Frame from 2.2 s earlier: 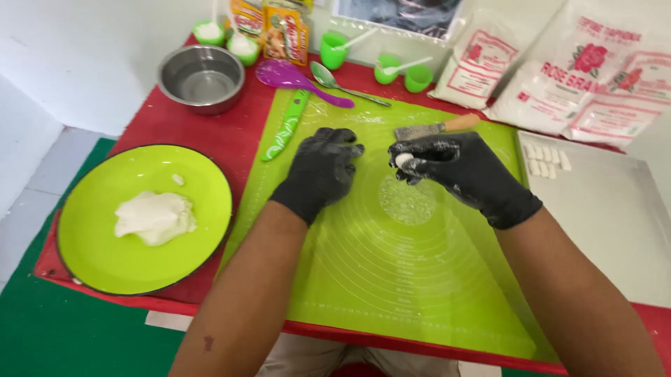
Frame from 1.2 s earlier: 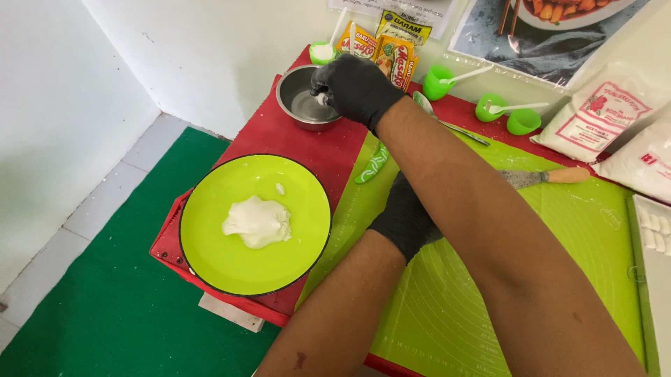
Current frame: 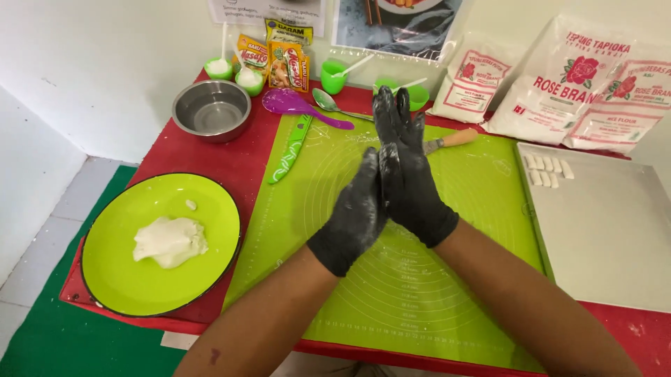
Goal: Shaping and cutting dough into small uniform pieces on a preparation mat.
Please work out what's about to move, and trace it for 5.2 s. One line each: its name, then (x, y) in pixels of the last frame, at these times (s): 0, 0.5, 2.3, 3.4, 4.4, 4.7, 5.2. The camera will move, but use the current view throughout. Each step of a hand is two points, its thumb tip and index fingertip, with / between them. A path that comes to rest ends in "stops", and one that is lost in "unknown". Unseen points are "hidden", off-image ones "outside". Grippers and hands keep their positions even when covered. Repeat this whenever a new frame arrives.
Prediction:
small white dough ball: hidden hidden hidden hidden (400, 204) (400, 203) (416, 229)
left hand: (363, 153)/(381, 146) (359, 149)/(390, 136) (384, 187)/(401, 171) (321, 134)/(357, 113) (348, 131)/(352, 109) (359, 167)/(367, 141) (363, 175)/(356, 142)
right hand: (367, 150)/(367, 108) (373, 159)/(370, 106) (372, 186)/(375, 152) (366, 213)/(355, 190) (404, 206)/(391, 195) (418, 195)/(392, 179) (443, 265)/(421, 235)

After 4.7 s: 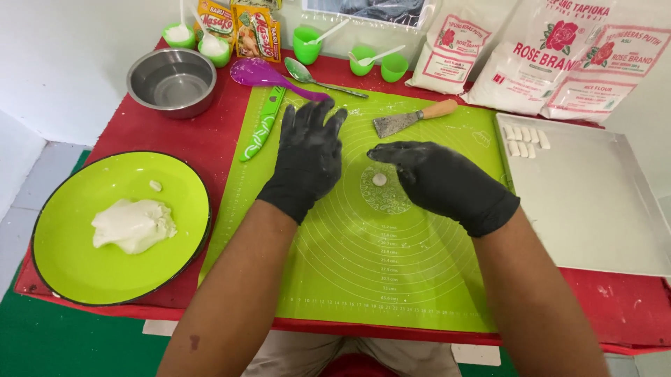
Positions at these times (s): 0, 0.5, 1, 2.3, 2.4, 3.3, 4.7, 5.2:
small white dough ball: (380, 179) (396, 204) (393, 205) (397, 205) (401, 212) hidden (313, 194) (287, 180)
left hand: (338, 143)/(345, 115) (342, 151)/(334, 116) (353, 236)/(336, 182) (354, 257)/(308, 183) (355, 257)/(309, 183) (356, 257)/(306, 183) (310, 211)/(305, 177) (273, 189)/(291, 175)
right hand: (398, 170)/(371, 154) (423, 240)/(401, 210) (399, 240)/(386, 198) (418, 265)/(403, 216) (422, 252)/(413, 203) (329, 167)/(319, 123) (312, 205)/(311, 181) (208, 203)/(193, 175)

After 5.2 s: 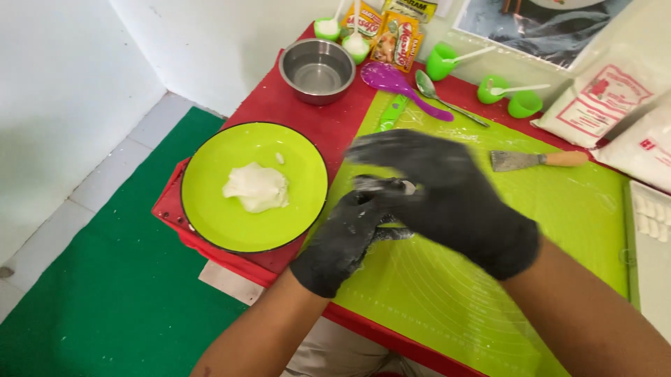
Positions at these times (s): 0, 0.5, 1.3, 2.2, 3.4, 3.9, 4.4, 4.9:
small white dough ball: (408, 187) (410, 187) (410, 185) (402, 183) (503, 208) hidden hidden hidden
pinch of white dough: hidden hidden (290, 167) (337, 138) hidden hidden hidden hidden
left hand: (394, 192)/(408, 183) (374, 185)/(385, 177) (333, 200)/(341, 194) (395, 183)/(397, 178) (473, 206)/(477, 210) (490, 127)/(498, 126) (447, 127)/(461, 123) (427, 280)/(438, 203)
right hand: (356, 189)/(353, 161) (277, 202)/(281, 186) (293, 161)/(288, 157) (340, 139)/(338, 122) (497, 212)/(497, 183) (571, 146)/(556, 182) (558, 136)/(541, 172) (472, 233)/(473, 196)

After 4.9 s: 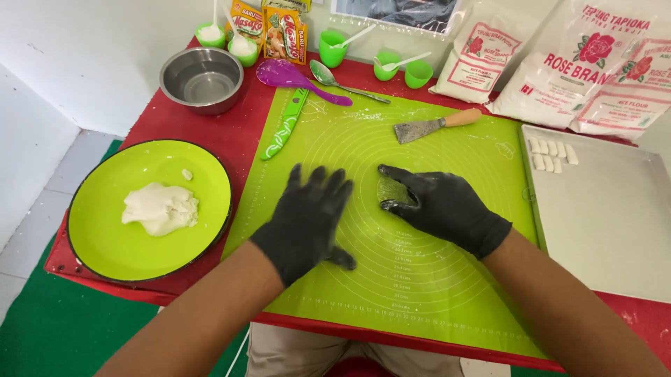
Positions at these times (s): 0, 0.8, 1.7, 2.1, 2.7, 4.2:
small white dough ball: hidden (390, 130) (368, 97) (221, 57) (222, 86) (354, 171)
left hand: (357, 260)/(353, 183) (368, 97)/(395, 87) (310, 84)/(328, 65) (341, 110)/(351, 122) (321, 115)/(325, 112) (307, 99)/(327, 70)
right hand: (388, 204)/(383, 169) (394, 98)/(374, 88) (346, 101)/(353, 78) (227, 61)/(205, 46) (222, 83)/(209, 78) (343, 176)/(333, 145)

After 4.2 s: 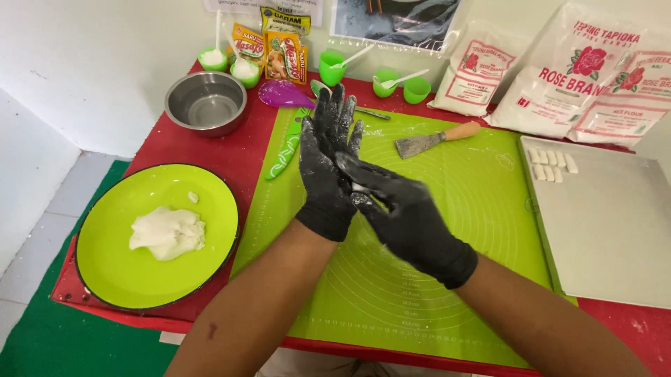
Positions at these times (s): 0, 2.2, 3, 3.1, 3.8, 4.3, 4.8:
small white dough ball: (359, 188) hidden (358, 192) (370, 181) (378, 182) hidden hidden
left hand: (310, 119)/(328, 90) (413, 150)/(432, 135) (300, 120)/(316, 89) (298, 117)/(315, 85) (375, 123)/(399, 142) (373, 119)/(408, 123) (385, 132)/(412, 136)
right hand: (349, 195)/(338, 164) (392, 174)/(380, 125) (354, 200)/(343, 162) (355, 190)/(353, 163) (416, 167)/(410, 123) (390, 172)/(383, 138) (470, 126)/(449, 137)

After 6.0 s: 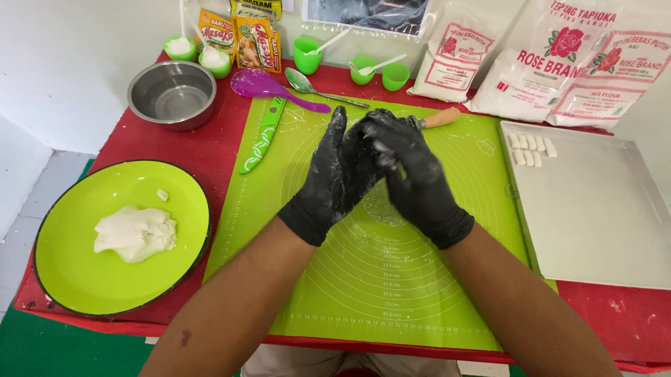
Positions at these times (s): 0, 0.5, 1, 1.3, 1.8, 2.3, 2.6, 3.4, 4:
small white dough ball: hidden hidden hidden hidden hidden hidden (384, 186) (354, 179) (329, 173)
left hand: (347, 103)/(387, 107) (352, 116)/(384, 108) (364, 134)/(390, 124) (366, 130)/(399, 120) (381, 124)/(410, 115) (371, 140)/(388, 124) (379, 140)/(402, 126) (378, 136)/(391, 120) (260, 103)/(277, 75)
right hand: (379, 156)/(369, 127) (458, 111)/(443, 151) (375, 153)/(362, 113) (354, 228)/(341, 177) (347, 181)/(348, 126) (365, 165)/(359, 105) (332, 215)/(323, 136) (390, 125)/(414, 85) (321, 187)/(306, 148)

